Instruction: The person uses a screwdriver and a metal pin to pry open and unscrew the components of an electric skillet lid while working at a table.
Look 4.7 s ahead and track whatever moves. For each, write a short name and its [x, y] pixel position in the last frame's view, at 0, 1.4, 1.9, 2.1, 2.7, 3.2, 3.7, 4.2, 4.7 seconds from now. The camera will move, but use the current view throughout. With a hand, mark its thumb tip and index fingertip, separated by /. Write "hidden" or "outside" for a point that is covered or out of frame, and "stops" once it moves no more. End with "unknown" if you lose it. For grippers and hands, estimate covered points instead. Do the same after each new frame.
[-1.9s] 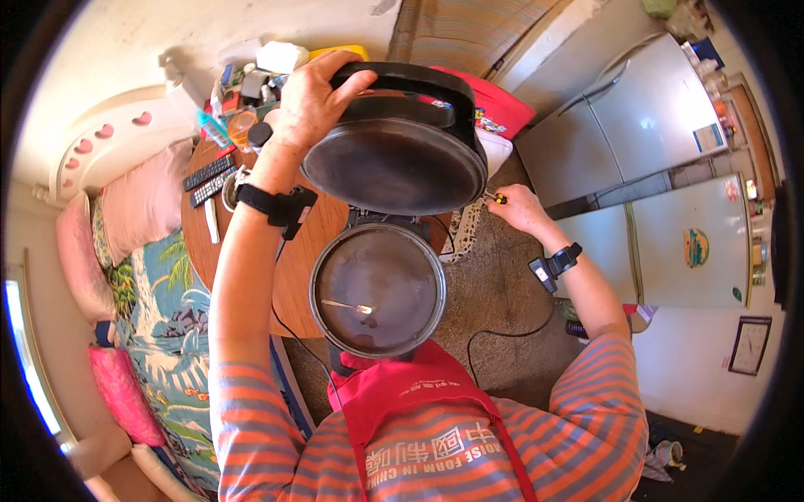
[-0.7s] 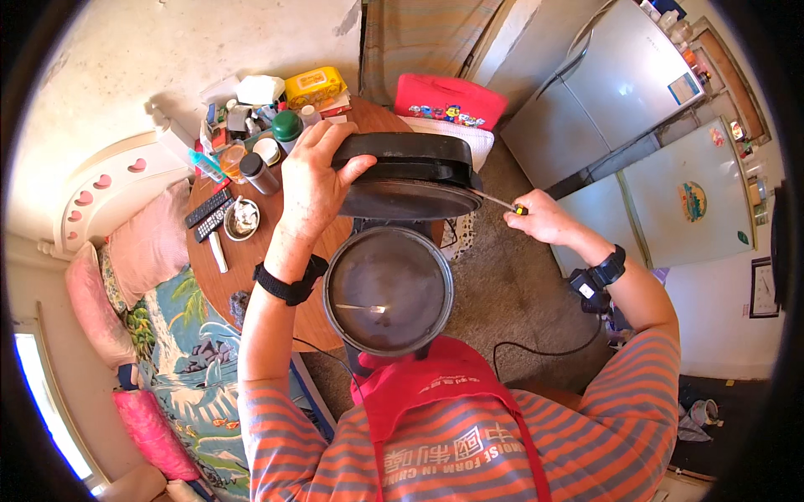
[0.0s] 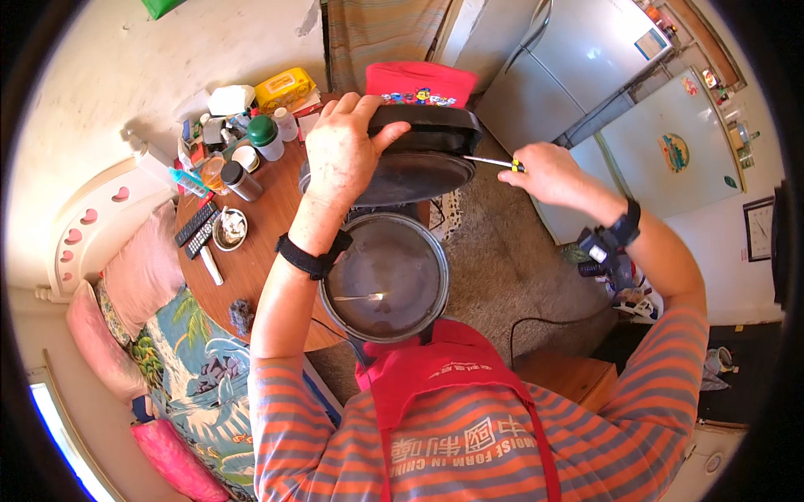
black electric skillet lid: [396, 153] [381, 148] [379, 148] [381, 149] [376, 146] [372, 151] [378, 164] [360, 178] [338, 171]
yellow and black screwdriver: [511, 164] [466, 149] [474, 146] [480, 155] [475, 118] [470, 137] [461, 155] [445, 175] [450, 171]
left hand: [406, 128]/[382, 105] [369, 121]/[349, 103] [396, 115]/[363, 103] [394, 114]/[361, 105] [366, 114]/[360, 91] [360, 183]/[358, 149] [389, 215]/[386, 179] [428, 214]/[411, 182] [451, 181]/[439, 158]
right hand: [503, 180]/[530, 176] [459, 159]/[480, 160] [472, 156]/[491, 149] [476, 161]/[470, 140] [490, 89]/[478, 108] [466, 112]/[477, 124] [459, 147]/[474, 150] [427, 176]/[448, 167] [412, 140]/[401, 104]

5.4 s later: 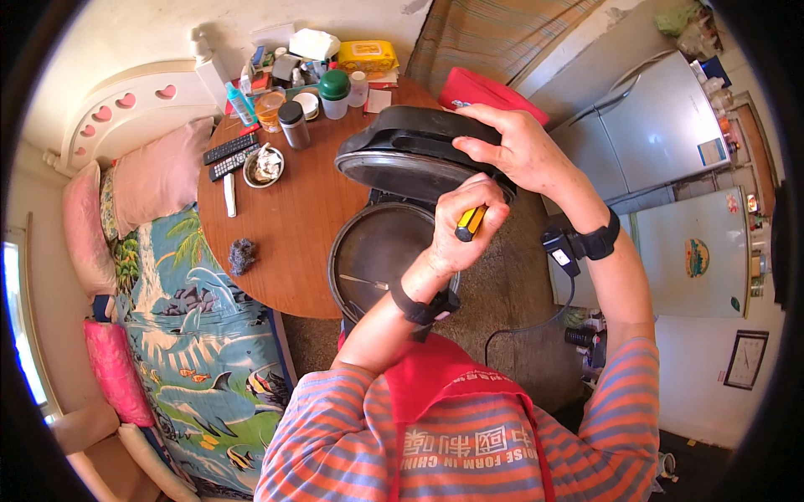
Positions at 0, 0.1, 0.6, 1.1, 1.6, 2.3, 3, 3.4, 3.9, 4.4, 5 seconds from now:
black electric skillet lid: [422, 153] [427, 154] [431, 150] [437, 154] [439, 167] [435, 163] [430, 153] [432, 153] [436, 158] [451, 163] [439, 169]
yellow and black screwdriver: [471, 220] [490, 240] [506, 218] [478, 229] [523, 239] [529, 215] [526, 215] [523, 191] [475, 183] [547, 209] [524, 219]
left hand: [508, 206]/[502, 208] [520, 223]/[502, 228] [534, 202]/[517, 211] [501, 188]/[488, 207] [528, 252]/[522, 249] [543, 232]/[536, 227] [548, 207]/[531, 211] [540, 184]/[532, 191] [507, 161]/[502, 156] [570, 210]/[568, 198] [552, 247]/[551, 242]
right hand: [463, 147]/[465, 116] [459, 147]/[460, 116] [459, 132]/[463, 109] [453, 137]/[461, 120] [459, 159]/[462, 131] [458, 146]/[458, 137] [488, 140]/[490, 115] [517, 156]/[518, 137] [509, 164]/[510, 143] [510, 181]/[513, 157] [500, 176]/[501, 131]

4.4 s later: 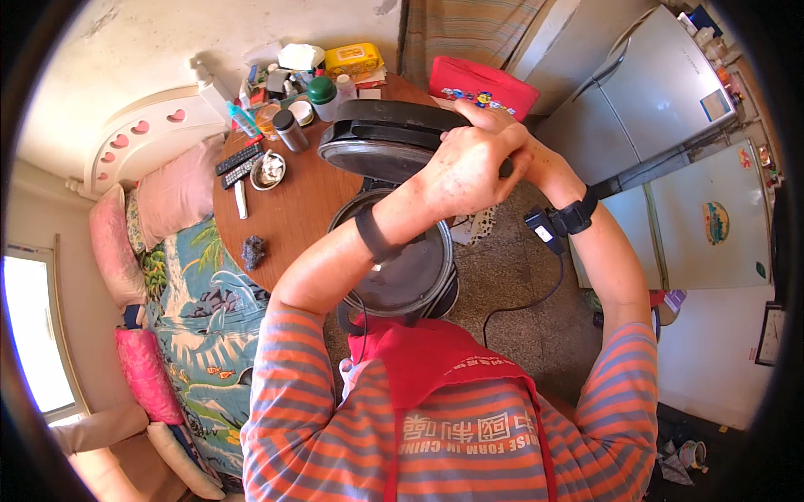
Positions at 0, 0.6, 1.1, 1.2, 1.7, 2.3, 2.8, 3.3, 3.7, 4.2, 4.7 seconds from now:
black electric skillet lid: [402, 138] [394, 146] [396, 144] [392, 139] [403, 139] [409, 133] [411, 136] [418, 133] [417, 136] stops
yellow and black screwdriver: [498, 163] [491, 182] [488, 180] [500, 171] [454, 89] [491, 100] [499, 116] [504, 128] [497, 134] [490, 139] [490, 144]
left hand: [523, 159]/[518, 148] [525, 206]/[522, 202] [517, 206]/[511, 202] [518, 174]/[514, 170] [480, 95]/[485, 89] [463, 107]/[451, 69] [458, 81]/[437, 85] [471, 99]/[429, 83] [468, 102]/[426, 86] [456, 118]/[428, 95] [445, 112]/[426, 91]
right hand: [464, 145]/[463, 121] [450, 141]/[449, 100] [455, 139]/[454, 110] [462, 139]/[458, 111] [466, 134]/[449, 98] [460, 96]/[463, 76] [495, 82]/[499, 109] [511, 117]/[504, 124] [493, 145]/[509, 132] [493, 149]/[500, 142] [491, 154]/[498, 147]

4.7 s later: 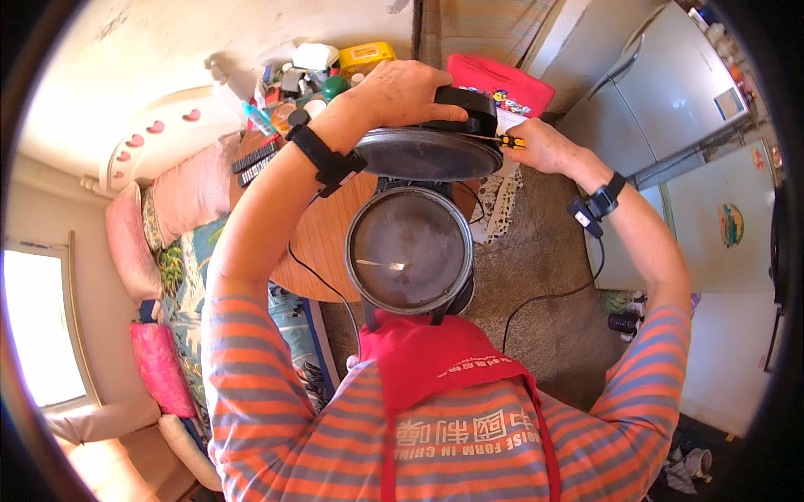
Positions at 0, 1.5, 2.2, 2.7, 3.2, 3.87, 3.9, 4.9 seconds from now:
black electric skillet lid: [427, 136] [435, 157] [421, 201] [434, 196] [433, 190] [438, 204] [438, 205] [406, 187]
yellow and black screwdriver: [505, 141] [515, 191] [494, 249] [479, 236] [477, 226] [471, 281] [469, 280] [455, 236]
left hand: [458, 108]/[439, 88] [450, 165]/[410, 144] [423, 223]/[429, 190] [407, 191]/[414, 159] [409, 181]/[413, 145] [425, 200]/[430, 167] [426, 202]/[430, 169] [424, 208]/[416, 173]
right hand: [506, 151]/[514, 143] [489, 182]/[511, 192] [472, 233]/[484, 247] [467, 230]/[481, 248] [467, 228]/[470, 256] [461, 237]/[458, 261] [461, 236]/[455, 261] [439, 235]/[461, 259]

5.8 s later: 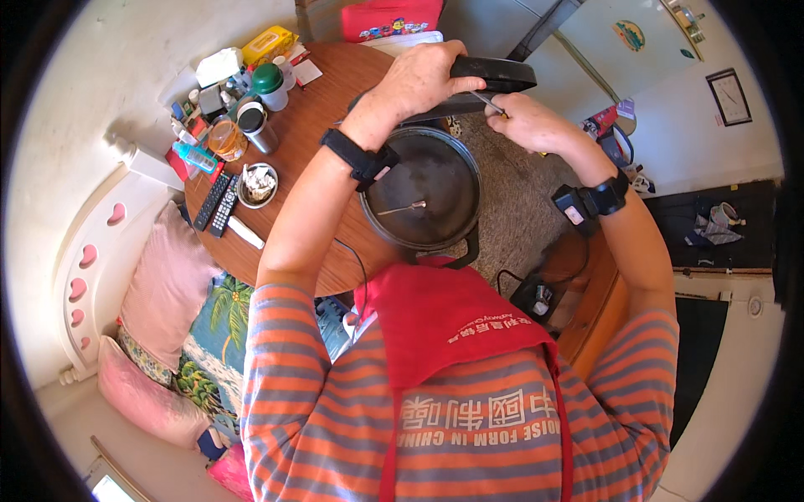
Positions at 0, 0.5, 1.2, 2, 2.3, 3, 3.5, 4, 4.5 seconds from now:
black electric skillet lid: [446, 85] [436, 74] [420, 61] [423, 61] [421, 79] [409, 67] [407, 58] [406, 55] [392, 74]
yellow and black screwdriver: [505, 114] [509, 76] [458, 7] [475, 22] [480, 41] [455, 25] [433, 5] [445, 2] [448, 44]
left hand: [481, 87]/[462, 57] [443, 50]/[416, 31] [426, 18]/[405, 15] [408, 93]/[398, 71] [429, 119]/[418, 84] [422, 101]/[405, 87] [406, 78]/[385, 66] [408, 72]/[388, 58] [413, 120]/[397, 101]
right hand: [483, 116]/[497, 132] [514, 68]/[509, 66] outside outside [464, 12]/[474, 19] [438, 5]/[450, 12] outside outside [433, 15]/[443, 23]

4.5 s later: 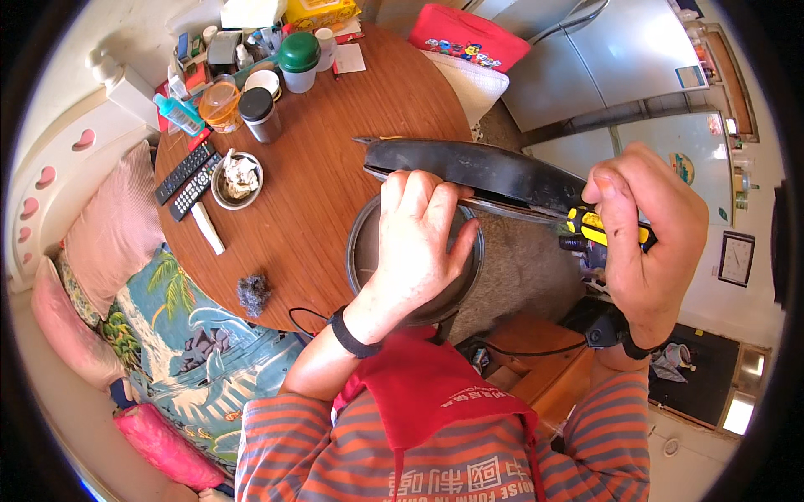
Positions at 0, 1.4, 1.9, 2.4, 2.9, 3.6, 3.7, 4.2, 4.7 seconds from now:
black electric skillet lid: [484, 176] [507, 197] [520, 198] [551, 205] [544, 193] [490, 171] [491, 165] [498, 163] [491, 178]
yellow and black screwdriver: [595, 227] [613, 270] [606, 266] [610, 271] [625, 256] [630, 214] [633, 198] [630, 188] [623, 235]
thin metal pin: [396, 275] [396, 275] [396, 275] [396, 272] [400, 271] [404, 269] [405, 267] [406, 271] [366, 246]
left hand: [464, 223]/[461, 197] [391, 270]/[390, 251] [369, 270]/[370, 269] [368, 273]/[368, 272] [375, 246]/[373, 241] [387, 275]/[387, 270] [389, 273]/[388, 270] [388, 274]/[388, 268] [371, 243]/[374, 244]
right hand: [612, 173]/[608, 186] [628, 236]/[626, 243] [622, 237]/[624, 244] [618, 241]/[620, 248] [636, 225]/[635, 227] [662, 176]/[653, 176] [664, 162]/[656, 166] [657, 141]/[648, 148] [653, 199]/[647, 213]

